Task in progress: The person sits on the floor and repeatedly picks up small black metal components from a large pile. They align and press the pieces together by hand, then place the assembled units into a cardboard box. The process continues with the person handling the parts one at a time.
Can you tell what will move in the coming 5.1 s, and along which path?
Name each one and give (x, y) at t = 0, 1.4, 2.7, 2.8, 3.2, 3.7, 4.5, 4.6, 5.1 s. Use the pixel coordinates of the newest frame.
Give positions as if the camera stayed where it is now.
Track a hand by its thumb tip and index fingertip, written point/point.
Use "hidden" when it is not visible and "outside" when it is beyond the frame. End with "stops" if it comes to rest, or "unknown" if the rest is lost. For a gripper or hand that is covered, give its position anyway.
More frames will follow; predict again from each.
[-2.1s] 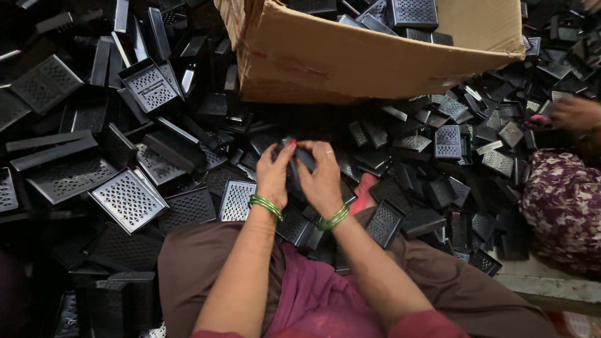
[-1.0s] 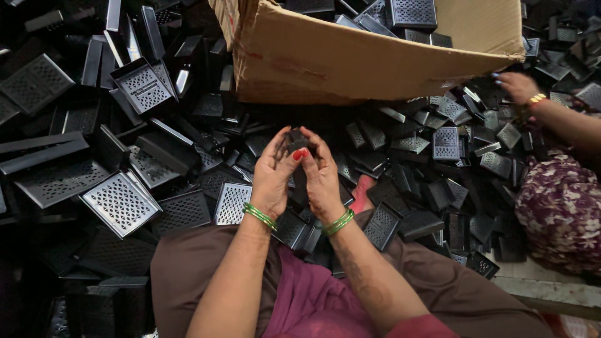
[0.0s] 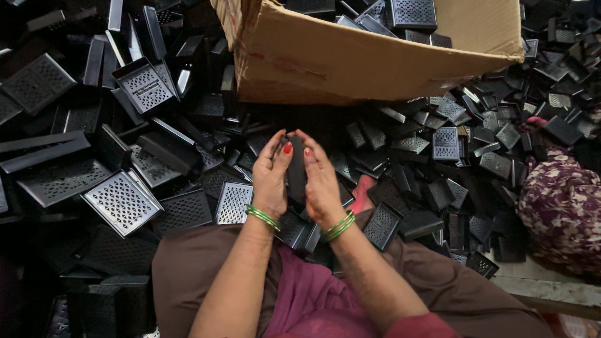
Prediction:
black perforated metal case: (295, 167) (291, 166) (291, 164) (290, 159) (286, 160) (286, 180) (278, 176) (278, 178) (272, 148)
left hand: (288, 149)/(284, 132) (286, 149)/(279, 133) (284, 150)/(279, 130) (285, 149)/(279, 129) (279, 146)/(281, 136) (261, 139)/(275, 151) (237, 136)/(250, 152) (235, 135)/(248, 152) (203, 143)/(227, 143)
right hand: (307, 151)/(297, 134) (294, 161)/(293, 134) (300, 152)/(293, 136) (298, 153)/(292, 136) (291, 160)/(285, 141) (291, 171)/(286, 163) (285, 179)/(284, 164) (290, 183)/(286, 176) (304, 162)/(304, 156)

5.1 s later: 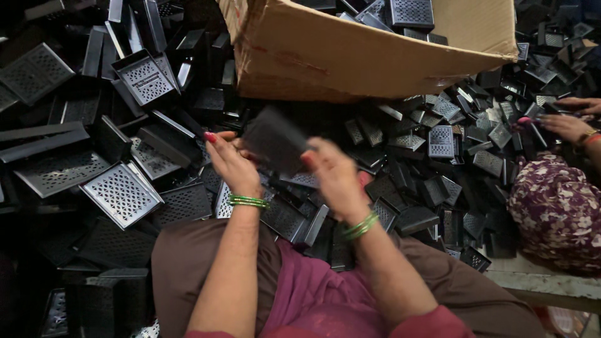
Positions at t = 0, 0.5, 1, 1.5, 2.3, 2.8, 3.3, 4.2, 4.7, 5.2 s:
black perforated metal case: hidden (302, 173) (298, 169) (300, 158) (294, 153) (293, 154) (290, 153) (306, 161) (311, 161) (423, 9)
left hand: (209, 135)/(232, 137) (275, 177)/(265, 175) (291, 172)/(271, 171) (294, 142)/(281, 148) (276, 139)/(287, 135) (283, 139)/(283, 135) (269, 139)/(292, 139) (294, 146)/(301, 145) (298, 142)/(294, 153) (277, 151)/(260, 133)
right hand: (308, 155)/(307, 150) (425, 25)/(447, 9) (299, 178)/(307, 158) (306, 155)/(302, 147) (293, 157)/(300, 138) (294, 157)/(301, 138) (289, 162)/(298, 137) (317, 152)/(317, 134) (327, 147)/(322, 152) outside

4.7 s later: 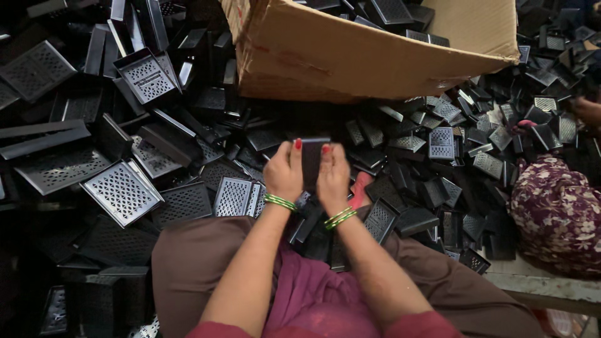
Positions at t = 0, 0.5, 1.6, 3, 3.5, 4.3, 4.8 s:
black perforated metal case: (313, 161) (424, 12) hidden hidden hidden hidden hidden
black perforated metal case: hidden (268, 143) (311, 137) (334, 132) (337, 128) (305, 137) (300, 142)
left hand: (299, 143)/(295, 153) (278, 151)/(261, 133) (310, 140)/(309, 127) (329, 149)/(323, 121) (333, 156)/(323, 121) (285, 143)/(301, 123) (281, 155)/(295, 127)
right hand: (328, 148)/(323, 153) outside (336, 139)/(342, 131) (348, 133)/(343, 114) (340, 139)/(342, 114) (298, 158)/(315, 121) (294, 169)/(309, 123)

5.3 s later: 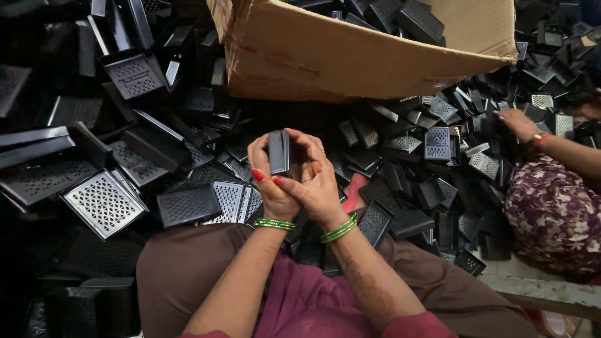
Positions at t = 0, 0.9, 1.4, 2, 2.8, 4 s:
black perforated metal case: (280, 153) (277, 150) (301, 158) (303, 149) hidden hidden
left hand: (264, 170)/(275, 137) (269, 163)/(273, 131) (297, 143)/(301, 139) (281, 134)/(285, 139) (265, 155)/(265, 152) (268, 164)/(238, 149)
right hand: (275, 184)/(288, 133) (274, 178)/(283, 133) (316, 140)/(313, 130) (309, 143)/(319, 136) (309, 154)/(309, 145) (298, 172)/(324, 147)

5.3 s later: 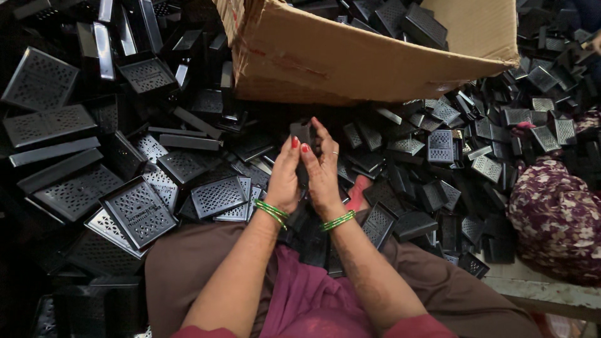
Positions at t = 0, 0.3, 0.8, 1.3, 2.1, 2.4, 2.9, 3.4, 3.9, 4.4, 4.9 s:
black perforated metal case: (300, 146) (308, 139) (321, 147) hidden hidden hidden hidden hidden hidden hidden hidden
black perforated metal case: (190, 143) (190, 143) (190, 143) (181, 136) (241, 132) (247, 138) (257, 135) (275, 134) (283, 146) (301, 157) (291, 155)
left hand: (293, 144)/(308, 130) (304, 149)/(304, 130) (314, 147)/(302, 145) (214, 166)/(155, 132) (249, 131)/(236, 109) (232, 116)/(253, 111) (237, 116)/(264, 114) (265, 131)/(278, 123) (273, 131)/(267, 129) (285, 139)/(300, 133) (286, 139)/(287, 129)
right hand: (305, 148)/(317, 122) (315, 146)/(318, 123) (334, 142)/(330, 141) outside (276, 174)/(289, 156) (269, 177)/(285, 163) (289, 145)/(293, 123) (281, 147)/(289, 122) (298, 144)/(307, 122) (321, 139)/(318, 138) (300, 143)/(302, 133)

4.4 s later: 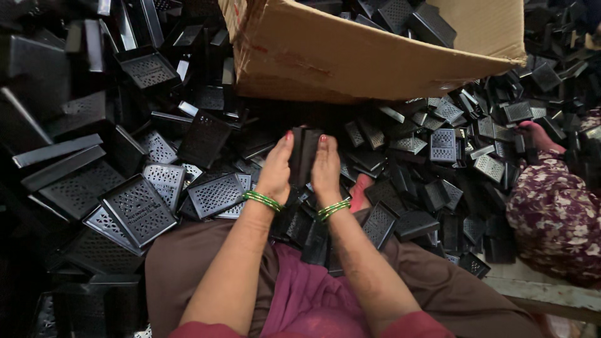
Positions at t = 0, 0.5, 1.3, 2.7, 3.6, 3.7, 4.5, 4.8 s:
black perforated metal tray: hidden hidden hidden (236, 110) (265, 124) (264, 124) (293, 126) (299, 122)
left hand: (287, 138)/(303, 132) (289, 137)/(289, 128) (316, 153)/(301, 144) (242, 128)/(252, 105) (243, 105)/(267, 109) (242, 105)/(269, 112) (274, 124)/(291, 126) (296, 131)/(294, 119)
right hand: (324, 138)/(320, 137) (303, 142)/(304, 131) (331, 137)/(323, 145) (328, 164)/(338, 145) (320, 161)/(327, 142) (324, 155)/(334, 141) (298, 148)/(304, 131) (307, 137)/(307, 127)

